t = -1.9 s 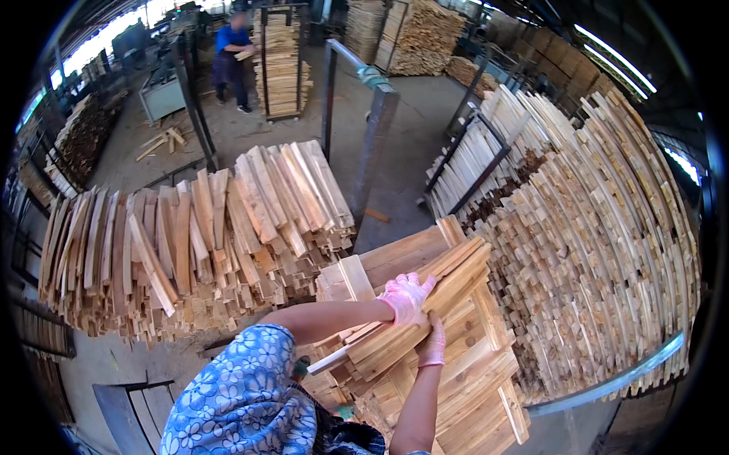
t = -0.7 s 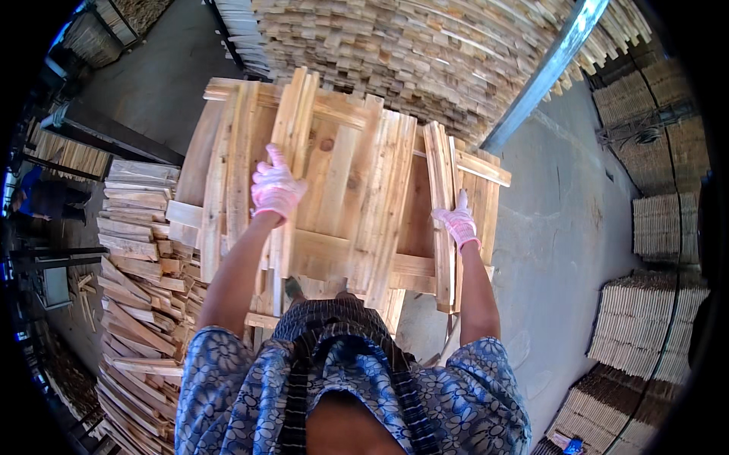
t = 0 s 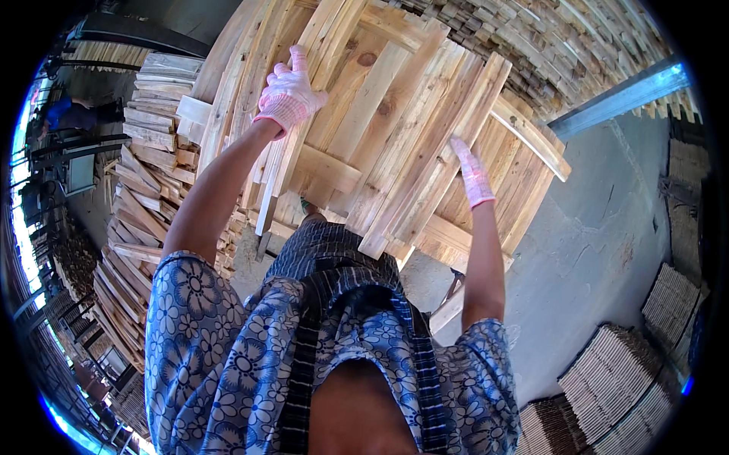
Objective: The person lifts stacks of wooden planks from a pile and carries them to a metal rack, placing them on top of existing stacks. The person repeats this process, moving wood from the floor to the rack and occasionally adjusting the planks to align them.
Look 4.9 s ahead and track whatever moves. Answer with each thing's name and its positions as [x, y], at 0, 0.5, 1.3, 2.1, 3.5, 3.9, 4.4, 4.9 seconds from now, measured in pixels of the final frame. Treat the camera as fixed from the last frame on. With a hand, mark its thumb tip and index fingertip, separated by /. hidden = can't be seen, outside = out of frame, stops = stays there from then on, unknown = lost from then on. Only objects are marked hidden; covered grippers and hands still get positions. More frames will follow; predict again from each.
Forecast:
bundle of pale wooden planks: [302, 85] [302, 88] [327, 94] [297, 81] [227, 83] [342, 84] [518, 205] [504, 207]
small bunch of wooden slats: [444, 159] [483, 187] [316, 161] [316, 161] [486, 183] [524, 207] hidden hidden
thin long wooden slat: hidden hidden hidden [243, 99] [381, 97] stops
left hand: [317, 95]/[290, 49] [321, 97]/[293, 50] [317, 96]/[301, 68] [287, 87]/[292, 61] [238, 99]/[228, 65] [330, 123]/[323, 65] [497, 232]/[499, 192] [460, 248]/[476, 223]
right hand: [452, 139]/[475, 132] [487, 157]/[521, 152] [344, 54]/[358, 57] [378, 70]/[404, 49] [482, 168]/[507, 159] [504, 163]/[517, 151] [518, 192]/[550, 176] [516, 187]/[542, 174]

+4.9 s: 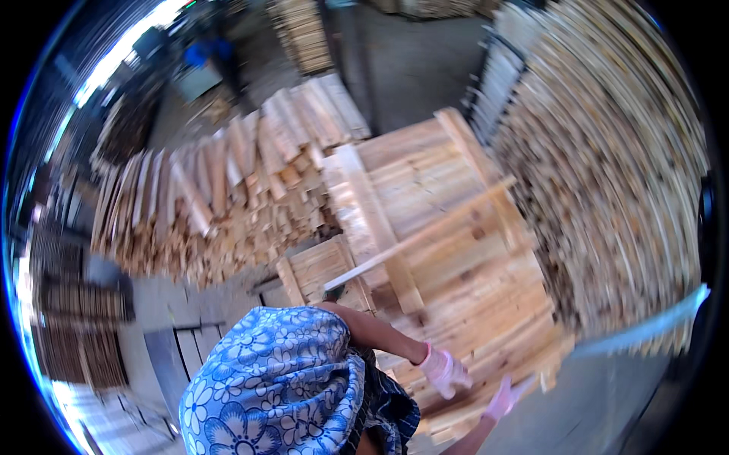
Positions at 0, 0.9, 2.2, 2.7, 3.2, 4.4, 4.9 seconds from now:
bundle of pale wooden planks: [496, 381] hidden hidden hidden hidden [500, 358] [500, 358]
bundle of brown wooden planks: hidden [199, 189] [203, 172] [209, 176] [218, 206] [425, 179] [419, 163]
left hand: [449, 392]/[470, 381] [224, 229]/[225, 234] [222, 199]/[208, 198] [217, 206]/[220, 212] [226, 242]/[234, 242] [383, 174]/[387, 154] [384, 174]/[374, 147]
right hand: [511, 371]/[535, 371] [344, 165]/[346, 150] [229, 208]/[248, 201] [232, 204]/[240, 210] [233, 217]/[242, 217] [474, 379]/[488, 375] [504, 401]/[504, 407]

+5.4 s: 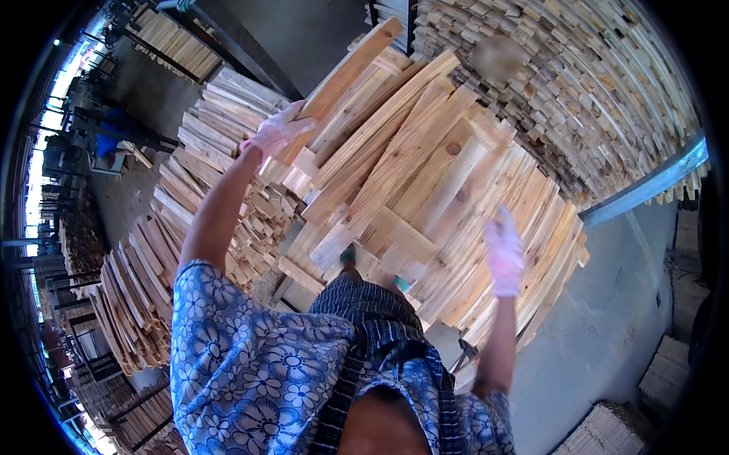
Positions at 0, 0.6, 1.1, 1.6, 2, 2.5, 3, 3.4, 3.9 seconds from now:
thin long wooden slat: [393, 182] [399, 177] [395, 175] [395, 175] [395, 175] [395, 175] [389, 192] [417, 191] [424, 190]
bundle of brown wooden planks: [336, 119] [351, 115] [358, 121] [346, 114] [337, 100] [333, 107] [345, 115] stops
light wooden plank: hidden hidden hidden hidden hidden hidden [200, 188] [200, 188] [203, 220]
left hand: [314, 122]/[304, 103] [336, 129]/[329, 97] [331, 142]/[324, 111] [328, 130]/[325, 103] [305, 117]/[301, 92] [320, 125]/[312, 99] [341, 116]/[333, 97] [251, 213]/[250, 219] [218, 241]/[222, 232]
right hand: [489, 226]/[499, 209] [426, 139]/[467, 130] [378, 140]/[414, 127] [459, 214]/[492, 191] [560, 310]/[578, 299] [560, 293]/[567, 287] [406, 148]/[438, 133] [427, 152]/[449, 134] [428, 153]/[451, 133]

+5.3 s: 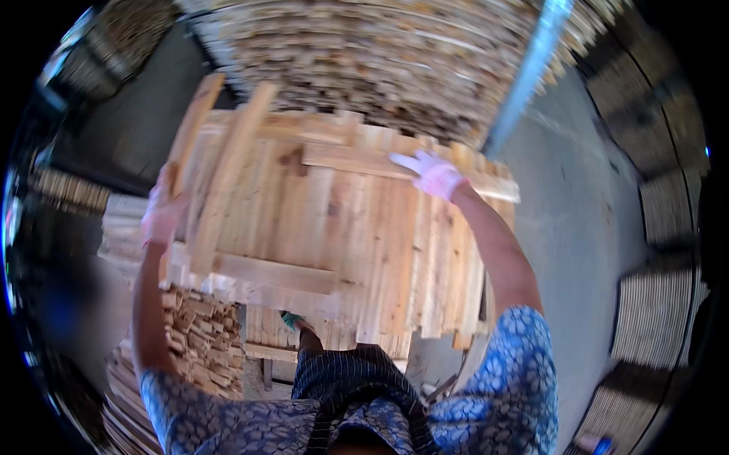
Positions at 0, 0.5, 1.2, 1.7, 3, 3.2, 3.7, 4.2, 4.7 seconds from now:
thin long wooden slat: [404, 168] [415, 169] [413, 163] [406, 149] [406, 149] [406, 149] [406, 149] hidden hidden
light wooden plank: [185, 159] [272, 167] [261, 315] [376, 359] [380, 308] [420, 278] [407, 277] hidden hidden
bundle of orange and pale planks: hidden hidden hidden hidden hidden hidden hidden [131, 434] [131, 449]
left hand: [183, 194]/[168, 164] [276, 206]/[255, 177] [298, 330]/[293, 312] [386, 353]/[396, 356] [435, 335]/[437, 318] [423, 336]/[422, 321] [346, 325]/[346, 320] [205, 423]/[210, 423] outside
right hand: [420, 181]/[394, 159] [428, 175]/[399, 153] [417, 176]/[403, 146] [499, 229]/[504, 229] [445, 339]/[436, 302] [444, 291]/[436, 270] [441, 281]/[431, 263] [210, 383]/[203, 380] [143, 437]/[140, 433]

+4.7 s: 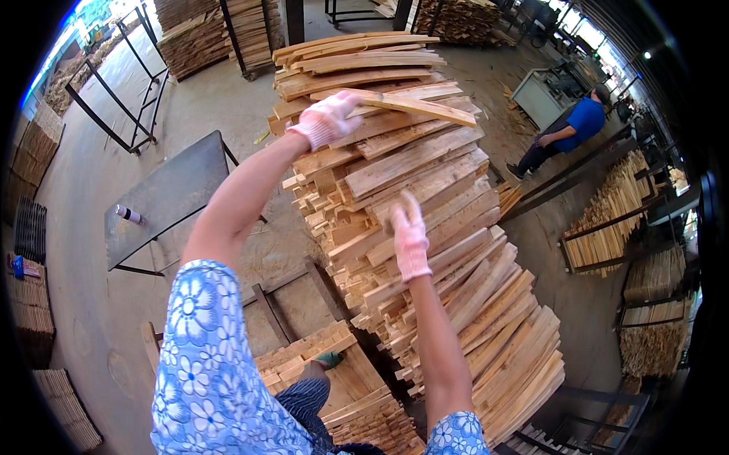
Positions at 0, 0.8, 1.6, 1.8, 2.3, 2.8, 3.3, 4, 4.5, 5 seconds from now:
bundle of orange and pale planks: [404, 136] [379, 124] [400, 161] [389, 164] [392, 184] [401, 258] [381, 291] [435, 399] outside outside
left hand: [360, 119]/[358, 103] [335, 115]/[305, 117] [390, 186]/[365, 155] [379, 152]/[360, 143] [402, 179]/[373, 163] [392, 299]/[384, 288] [350, 314]/[338, 302] [394, 423]/[391, 410] outside outside
right hand: [393, 209]/[403, 194] [389, 141]/[420, 171] [422, 165]/[428, 185] [412, 168]/[430, 195] [420, 181]/[427, 192] [422, 297]/[432, 283] [401, 348]/[400, 318] [439, 437]/[441, 412] outside outside

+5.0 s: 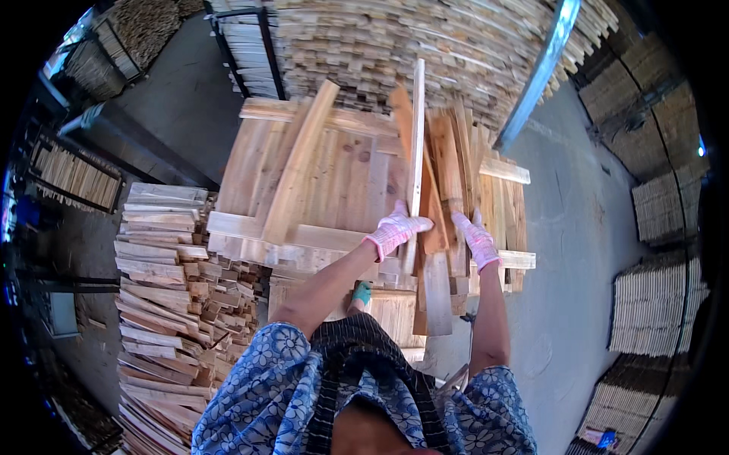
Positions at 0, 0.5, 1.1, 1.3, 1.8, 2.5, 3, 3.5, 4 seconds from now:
bundle of orange and pale planks: [439, 193] [414, 204] [426, 199] [431, 196] [434, 200] [434, 200] [434, 200] [439, 205] [440, 208]
left hand: [430, 224]/[400, 204] [379, 237]/[344, 224] [394, 197]/[375, 173] [315, 200]/[302, 169] [260, 196]/[246, 175] [236, 171]/[225, 153] [253, 194]/[242, 172] [304, 187]/[289, 160] [424, 214]/[412, 187]
right hand: [454, 216]/[474, 205] [435, 221]/[454, 189] [458, 216]/[473, 187] [396, 217]/[418, 186] [313, 173]/[341, 147] [294, 172]/[321, 145] [302, 174]/[320, 168] [382, 197]/[401, 185] [440, 222]/[445, 216]

